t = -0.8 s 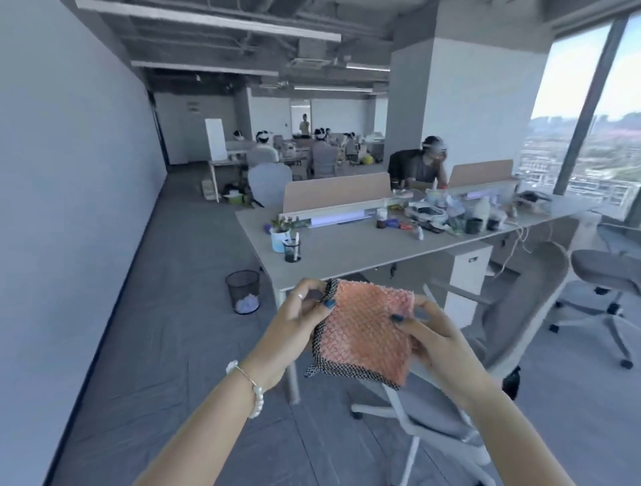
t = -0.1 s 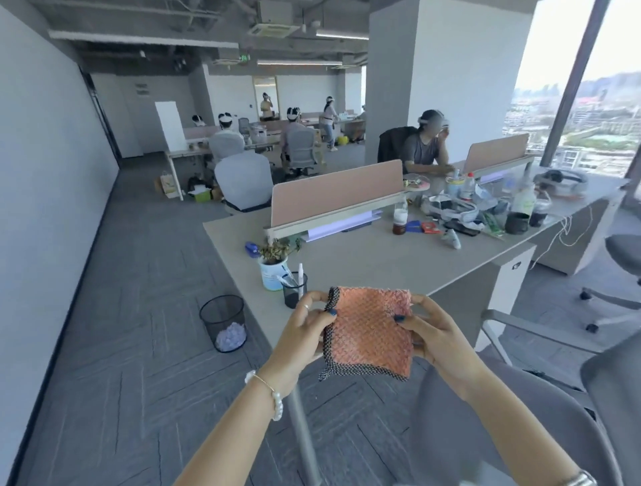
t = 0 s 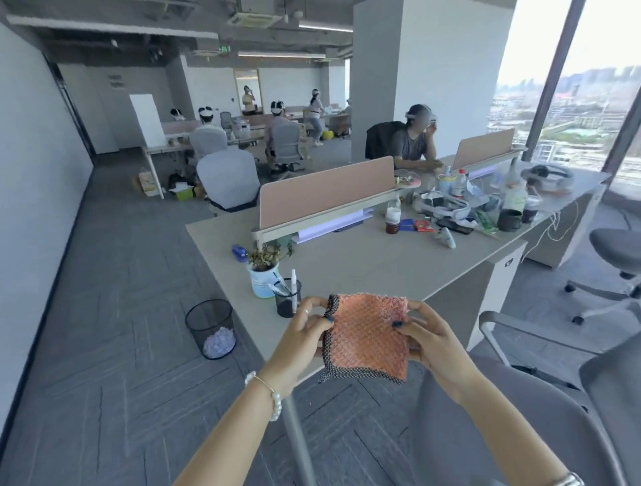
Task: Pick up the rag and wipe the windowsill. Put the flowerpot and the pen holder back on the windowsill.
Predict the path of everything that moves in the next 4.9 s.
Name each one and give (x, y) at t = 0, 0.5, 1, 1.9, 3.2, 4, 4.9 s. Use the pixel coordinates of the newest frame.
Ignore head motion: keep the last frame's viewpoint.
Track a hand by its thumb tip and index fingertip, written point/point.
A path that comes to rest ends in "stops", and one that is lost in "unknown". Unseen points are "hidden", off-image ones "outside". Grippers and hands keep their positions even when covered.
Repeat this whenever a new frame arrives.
orange rag with black trim: (367, 337) (355, 286) (358, 280) (356, 288) stops
white and blue flowerpot with wilted plant: (264, 278) (264, 278) (264, 278) (264, 278) (263, 275) (265, 272) (434, 257)
black mesh pen holder with pens: (287, 299) (287, 299) (287, 299) (287, 299) (288, 295) (293, 290) (479, 309)
left hand: (332, 319)/(337, 309) (336, 278)/(338, 273) (343, 275)/(346, 270) (340, 270)/(337, 266) (270, 280)/(252, 269) (274, 276)/(258, 265) (442, 268)/(434, 247)
right hand: (398, 325)/(388, 310) (371, 278)/(367, 271) (370, 274)/(368, 269) (362, 277)/(369, 266) (282, 306)/(296, 278) (278, 299)/(293, 278) (450, 307)/(490, 293)

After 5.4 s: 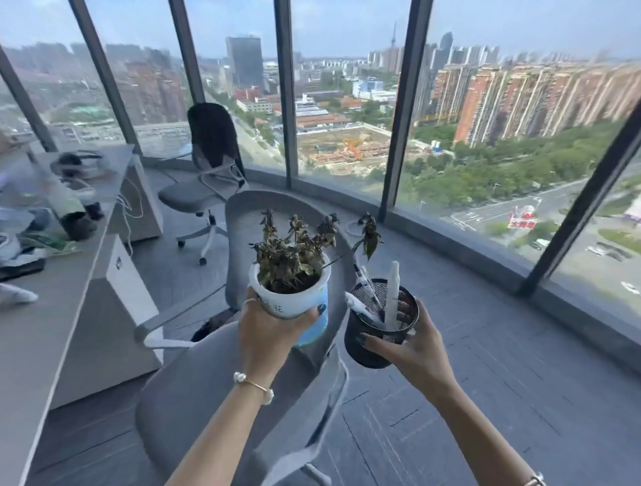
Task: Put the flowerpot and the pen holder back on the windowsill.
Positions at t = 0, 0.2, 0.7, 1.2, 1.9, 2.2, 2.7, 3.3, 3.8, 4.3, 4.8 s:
white and blue flowerpot with wilted plant: (292, 297) (386, 281) (615, 270) outside outside outside outside outside outside outside outside
black mesh pen holder with pens: (380, 325) (479, 321) outside outside outside outside outside outside outside outside outside
left hand: (321, 312)/(283, 278) (422, 298)/(374, 258) outside/(606, 253) outside outside outside outside outside outside outside outside
right hand: (361, 343)/(385, 301) (459, 334)/(491, 297) outside outside outside outside outside outside outside outside outside

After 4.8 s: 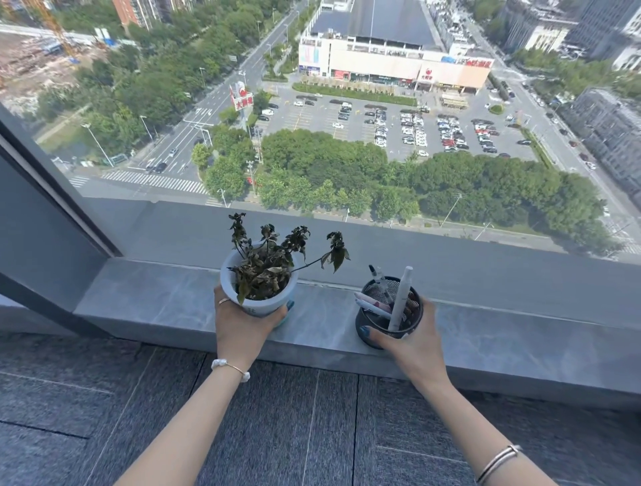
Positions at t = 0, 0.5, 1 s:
white and blue flowerpot with wilted plant: (258, 284) (264, 285) (277, 272)
black mesh pen holder with pens: (389, 313) (406, 313) (427, 302)
left hand: (289, 308)/(242, 276) (294, 310)/(246, 276) (309, 300)/(258, 264)
right hand: (365, 334)/(401, 294) (379, 338)/(418, 295) (400, 327)/(440, 283)

